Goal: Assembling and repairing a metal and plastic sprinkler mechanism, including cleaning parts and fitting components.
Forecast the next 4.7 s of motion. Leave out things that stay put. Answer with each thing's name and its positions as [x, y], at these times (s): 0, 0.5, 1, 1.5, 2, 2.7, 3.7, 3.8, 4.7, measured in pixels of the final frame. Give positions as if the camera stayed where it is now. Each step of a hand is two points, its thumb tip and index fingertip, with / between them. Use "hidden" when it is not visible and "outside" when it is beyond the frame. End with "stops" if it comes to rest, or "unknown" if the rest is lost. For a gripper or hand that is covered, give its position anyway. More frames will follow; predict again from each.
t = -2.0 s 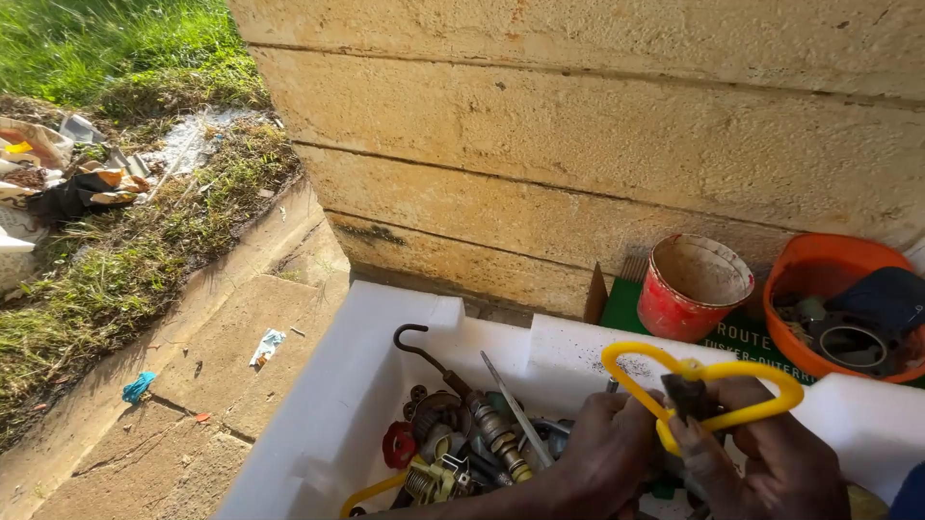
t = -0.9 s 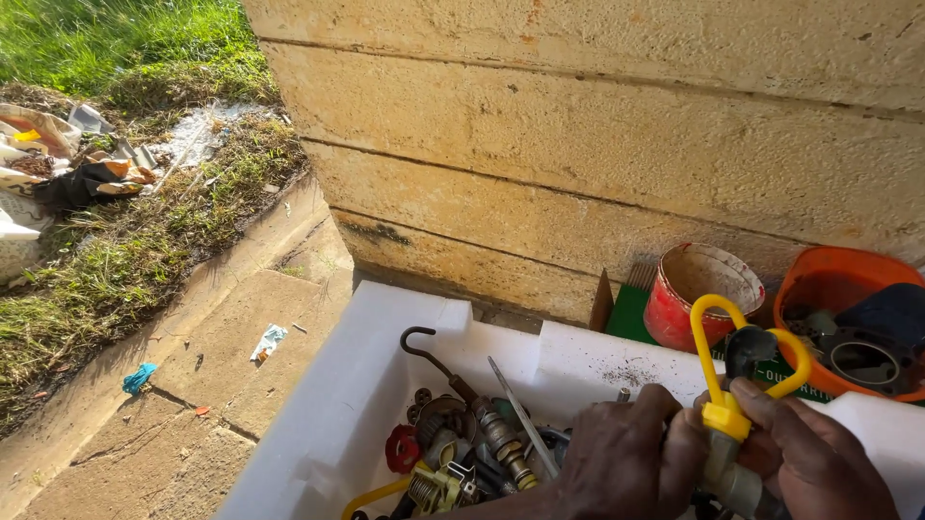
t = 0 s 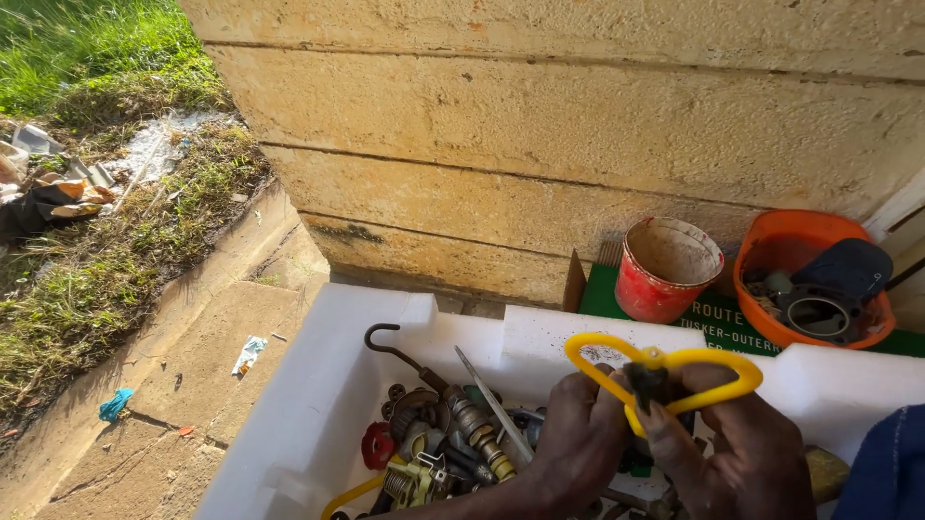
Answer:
yellow heart-shaped sprinkler with gray fitting: [650, 396] [660, 358] [613, 312] [629, 318] [581, 356] [585, 358] [633, 329] [638, 328] [622, 344]
left hand: [623, 369]/[630, 412] [613, 364]/[613, 409] [572, 319]/[576, 366] [592, 326]/[585, 377] [596, 334]/[613, 371] [584, 350]/[604, 371] [602, 339]/[583, 383] [608, 347]/[591, 367] [588, 346]/[601, 386]
right hand: [648, 409]/[653, 377] [659, 350]/[649, 338] [610, 294]/[613, 326] [628, 303]/[612, 316] [592, 376]/[601, 333] [596, 383]/[610, 335] [636, 317]/[629, 323] [642, 315]/[629, 321] [611, 361]/[609, 323]

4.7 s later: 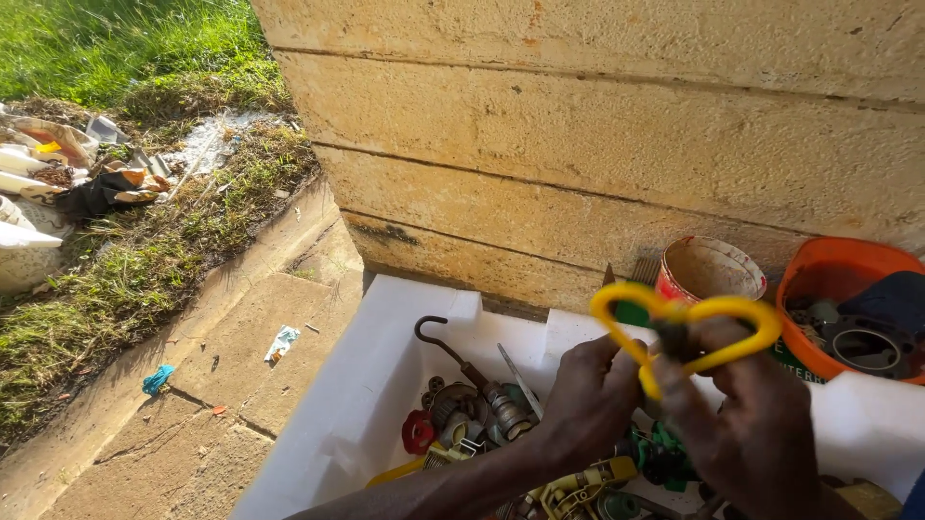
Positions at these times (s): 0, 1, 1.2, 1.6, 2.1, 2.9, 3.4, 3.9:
yellow heart-shaped sprinkler with gray fitting: [671, 350] [680, 337] [680, 343] [635, 370] [672, 342] [625, 373] [692, 331] [690, 334]
left hand: [636, 350]/[646, 389] [625, 337]/[622, 396] [658, 362]/[634, 377] [648, 368]/[642, 403] [634, 338]/[651, 392] [633, 362]/[651, 395] [638, 344]/[640, 388] [639, 338]/[626, 396]
right hand: [660, 365]/[659, 329] [677, 332]/[664, 311] [683, 330]/[672, 340] [646, 388]/[657, 349] [666, 345]/[661, 310] [637, 393]/[640, 354] [694, 319]/[685, 334] [692, 319]/[678, 326]

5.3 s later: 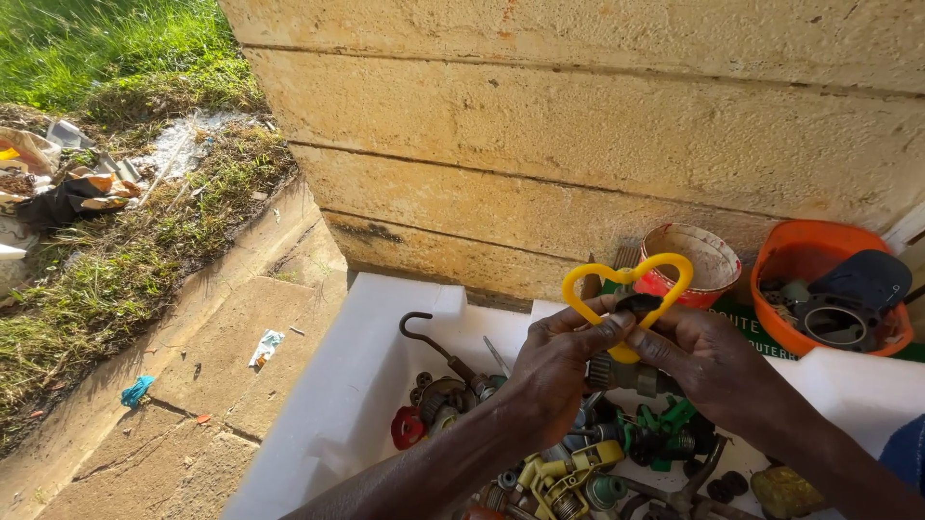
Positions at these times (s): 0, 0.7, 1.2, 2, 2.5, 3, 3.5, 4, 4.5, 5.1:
yellow heart-shaped sprinkler with gray fitting: [627, 326] [608, 306] [589, 296] [602, 298] [583, 292] [619, 298] [662, 315] [596, 295] [594, 298] [616, 301]
left hand: [629, 316]/[641, 302] [604, 299]/[615, 297] [584, 277]/[595, 285] [596, 280]/[602, 287] [576, 277]/[588, 282] [613, 295]/[616, 291] [635, 316]/[647, 288] [586, 280]/[600, 276] [583, 285]/[594, 281] [605, 293]/[609, 288]
right hand: [625, 333]/[594, 311] [622, 327]/[609, 344] [616, 357]/[621, 334] [621, 345]/[623, 346] [611, 370]/[616, 330] [641, 322]/[619, 354] [640, 345]/[629, 363] [621, 357]/[625, 338] [621, 345]/[613, 349] [630, 325]/[618, 364]

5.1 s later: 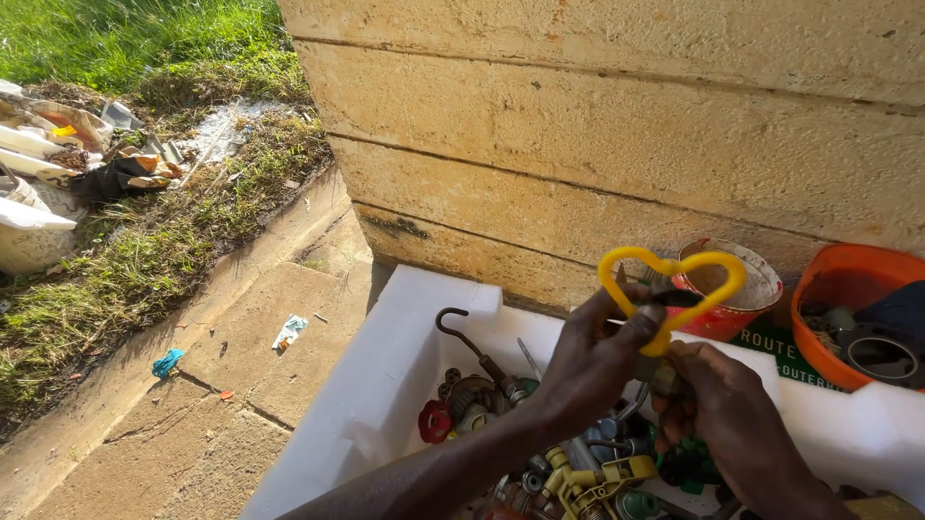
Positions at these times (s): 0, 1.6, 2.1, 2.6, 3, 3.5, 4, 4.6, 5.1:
yellow heart-shaped sprinkler with gray fitting: [662, 318] [650, 338] [654, 340] [668, 361] [667, 372] [689, 369] [679, 363] [650, 319] [637, 315]
blue cloth: outside outside [816, 408] [712, 336] [650, 292] [743, 303] [778, 337] [761, 347] [709, 310]
left hand: [655, 309]/[658, 303] [650, 314]/[663, 334] [654, 315]/[666, 337] [679, 343]/[671, 368] [674, 351]/[666, 378] [690, 347]/[669, 382] [688, 343]/[694, 361] [659, 301]/[662, 314] [631, 290]/[647, 317]

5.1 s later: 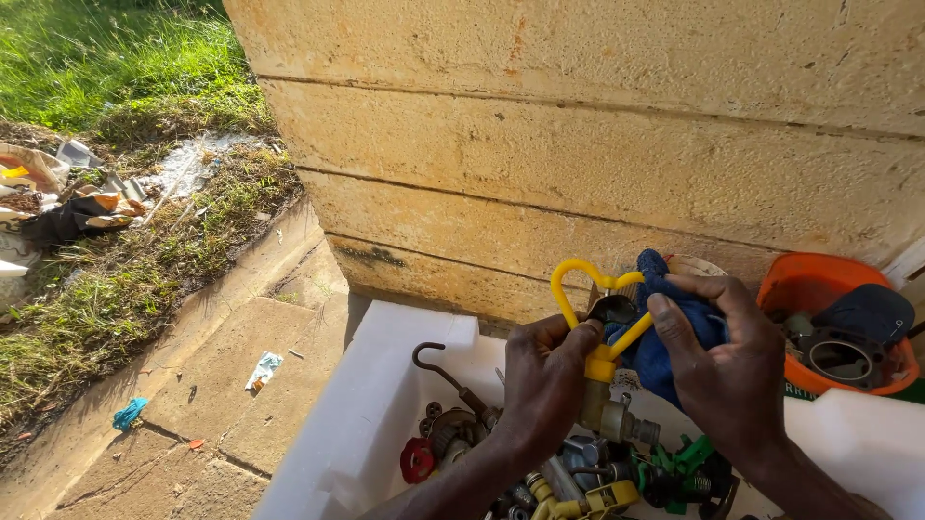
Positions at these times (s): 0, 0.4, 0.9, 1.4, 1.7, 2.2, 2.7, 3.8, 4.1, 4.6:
yellow heart-shaped sprinkler with gray fitting: [604, 344] [601, 335] [597, 329] [591, 327] [591, 326] [627, 365] [613, 359] [636, 372] [636, 379] [617, 355]
blue cloth: [671, 335] [661, 330] [630, 346] [638, 332] [639, 336] [685, 308] [700, 339] [748, 390] [725, 390] [729, 389]
left hand: [597, 319]/[614, 344] [595, 311]/[601, 350] [589, 305]/[589, 348] [585, 301]/[607, 330] [588, 302]/[605, 337] [632, 344]/[633, 369] [619, 338]/[609, 374] [635, 351]/[653, 379] [640, 360]/[661, 372] [619, 336]/[636, 353]
right hand: [658, 301]/[668, 283] [655, 307]/[653, 291] [624, 341]/[618, 308] [633, 327]/[625, 305] [639, 326]/[628, 307] [680, 304]/[665, 287] [689, 316]/[668, 301] [734, 290]/[686, 278] [697, 291]/[671, 281] [695, 309]/[665, 297]

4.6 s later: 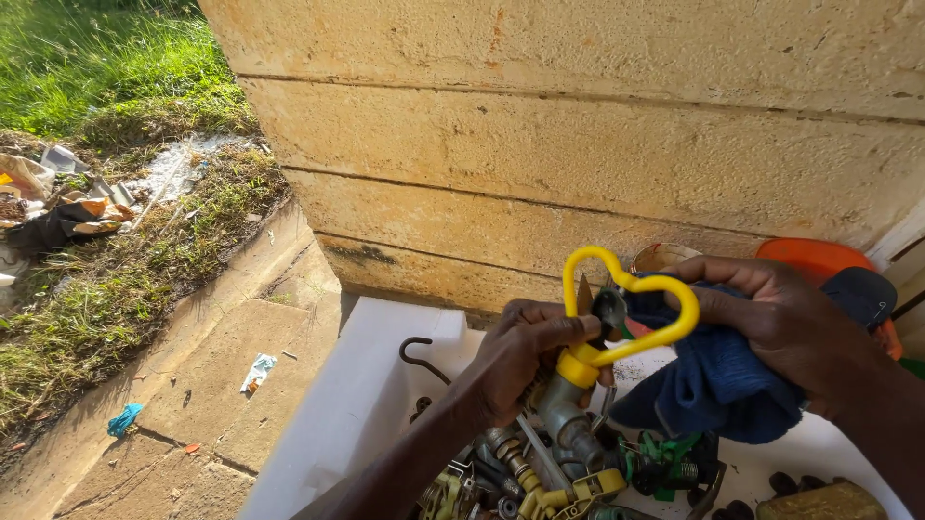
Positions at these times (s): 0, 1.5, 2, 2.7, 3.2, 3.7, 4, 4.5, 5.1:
yellow heart-shaped sprinkler with gray fitting: [596, 347] [579, 313] [590, 330] [547, 299] [615, 322] [625, 402] [606, 349] [586, 309] [596, 303]
blue cloth: [708, 376] [664, 411] [667, 393] [623, 437] [742, 400] [764, 407] [736, 339] [642, 342] [619, 342]
left hand: [596, 328]/[615, 344] [577, 294]/[585, 318] [598, 307]/[595, 330] [542, 273]/[544, 267] [579, 327]/[548, 256] [604, 432]/[628, 427] [604, 376]/[622, 375] [581, 342]/[601, 335] [587, 345]/[608, 328]
right hand: [673, 297]/[644, 287] [619, 340]/[602, 340] [630, 312]/[610, 304] [585, 339]/[563, 361] [656, 340]/[655, 345] [668, 384]/[669, 357] [683, 300]/[682, 274] [628, 318]/[618, 292] [615, 329]/[600, 303]

